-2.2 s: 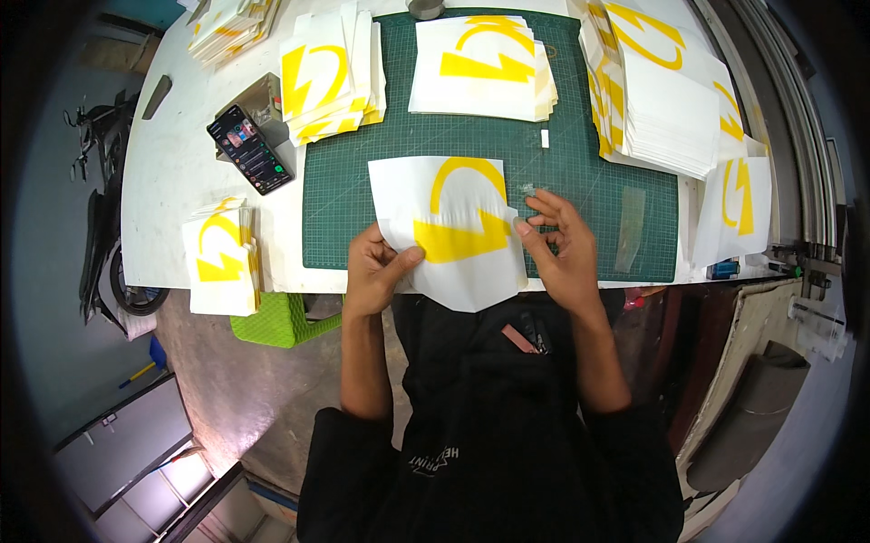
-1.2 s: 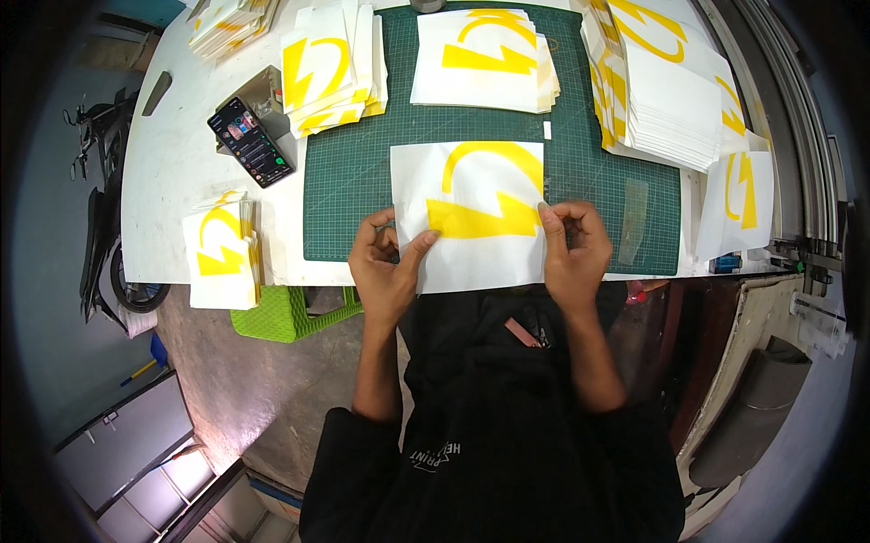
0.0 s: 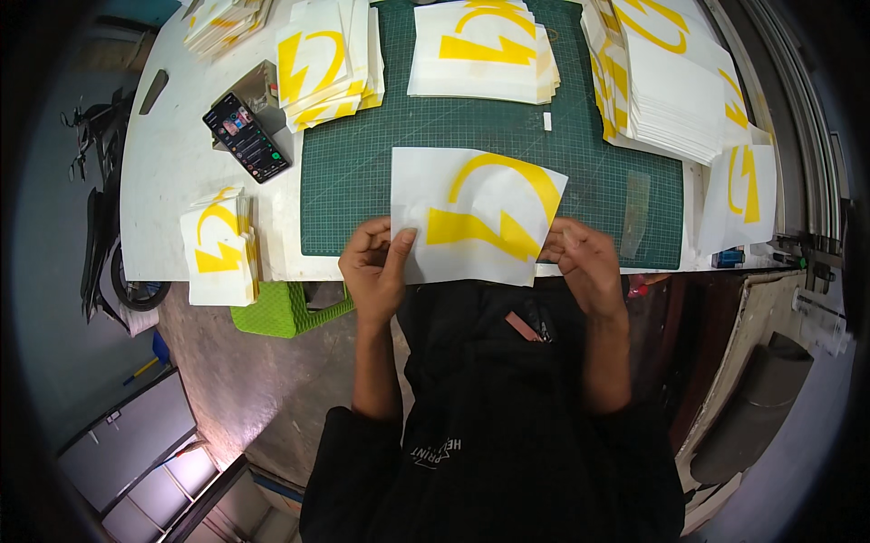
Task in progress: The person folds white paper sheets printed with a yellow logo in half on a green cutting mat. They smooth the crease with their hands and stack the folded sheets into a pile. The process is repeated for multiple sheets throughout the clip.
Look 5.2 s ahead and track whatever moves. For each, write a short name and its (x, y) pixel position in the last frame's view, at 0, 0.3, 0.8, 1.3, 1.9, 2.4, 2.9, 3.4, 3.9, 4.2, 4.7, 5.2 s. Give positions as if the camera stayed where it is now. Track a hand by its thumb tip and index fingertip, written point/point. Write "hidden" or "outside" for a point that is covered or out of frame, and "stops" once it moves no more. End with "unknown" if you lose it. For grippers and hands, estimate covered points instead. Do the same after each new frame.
white paper sheet with yellow logo: (473, 217) (498, 231) (519, 248) (529, 265) (521, 253) (507, 251) (505, 220) (510, 242) (512, 218) (510, 216) (507, 212) (506, 208)
left hand: (408, 232)/(398, 218) (424, 237)/(421, 222) (440, 235)/(442, 227) (452, 243)/(444, 238) (462, 262)/(447, 197) (459, 266)/(444, 198) (442, 244)/(446, 216) (451, 233)/(460, 221) (464, 246)/(453, 217) (465, 257)/(455, 213) (457, 247)/(452, 218) (449, 242)/(443, 215)
right hand: (547, 241)/(537, 217) (556, 252)/(534, 217) (591, 303)/(544, 256) (556, 306)/(532, 269) (557, 261)/(516, 229) (547, 233)/(505, 217) (558, 237)/(546, 222) (577, 293)/(574, 250) (557, 242)/(564, 217) (557, 246)/(562, 218) (556, 247)/(560, 220) (562, 245)/(568, 220)

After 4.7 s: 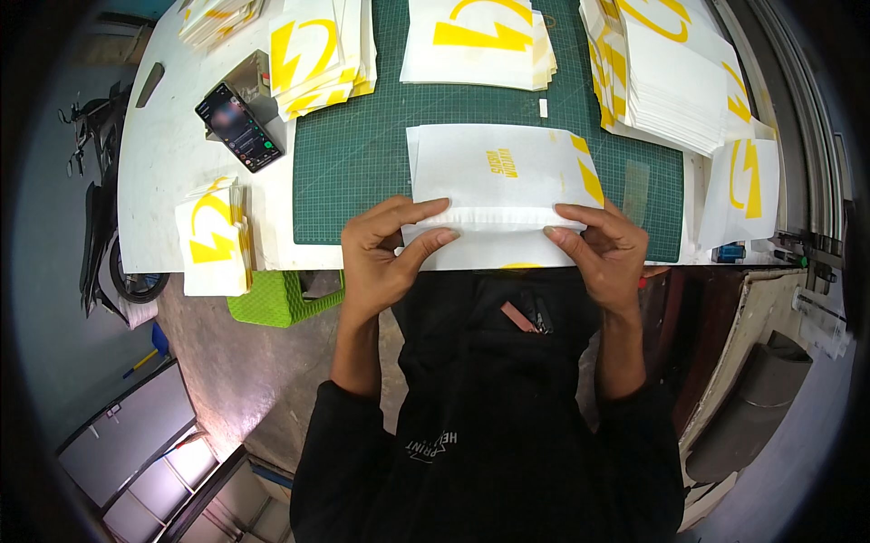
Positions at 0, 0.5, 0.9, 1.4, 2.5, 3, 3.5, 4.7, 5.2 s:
white paper sheet with yellow logo: (500, 200) (499, 196) (505, 214) (502, 235) (492, 258) (490, 211) (496, 223) (490, 229) (483, 229)
left hand: (448, 235)/(444, 205) (440, 230)/(434, 203) (445, 229)/(438, 207) (445, 227)/(433, 222) (424, 226)/(421, 232) (435, 175)/(428, 161) (467, 208)/(465, 176) (468, 230)/(468, 178) (470, 228)/(468, 176)
right hand: (551, 237)/(555, 209) (557, 235)/(563, 209) (560, 230)/(567, 212) (567, 225)/(572, 218) (562, 228)/(567, 199) (542, 164)/(545, 156) (547, 187)/(536, 162) (545, 200)/(545, 170) (486, 189)/(484, 157)

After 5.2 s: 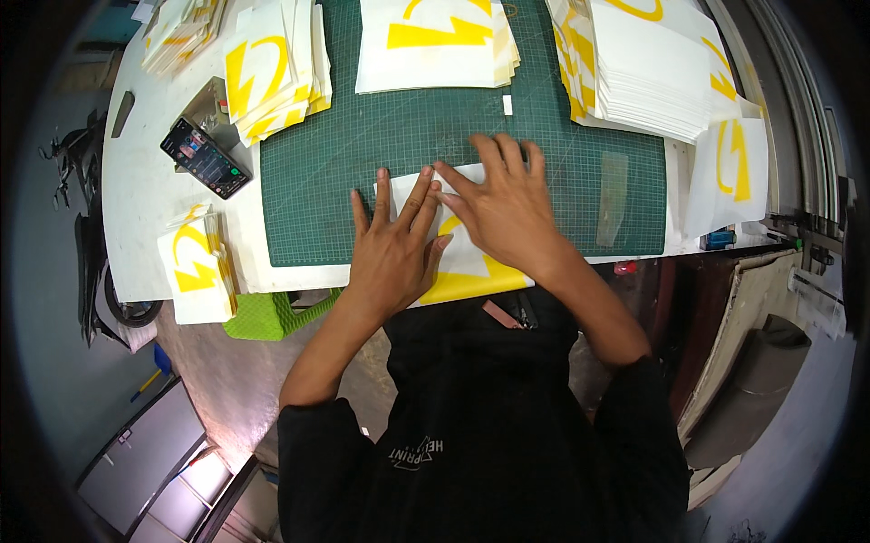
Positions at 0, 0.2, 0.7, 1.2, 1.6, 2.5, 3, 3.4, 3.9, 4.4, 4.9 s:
white paper sheet with yellow logo: (454, 238) (456, 238) (458, 235) (458, 233) (458, 231) (462, 227) (491, 193) (443, 214) (417, 201) (437, 181) (440, 186)
right hand: (452, 196)/(448, 163) (508, 193)/(505, 163) (506, 191)/(508, 162) (503, 194)/(512, 160) (497, 199)/(499, 160) (513, 188)/(508, 154) (598, 264)/(592, 161) (472, 264)/(438, 157) (476, 210)/(478, 156) (514, 180)/(520, 156) (518, 186)/(513, 175)

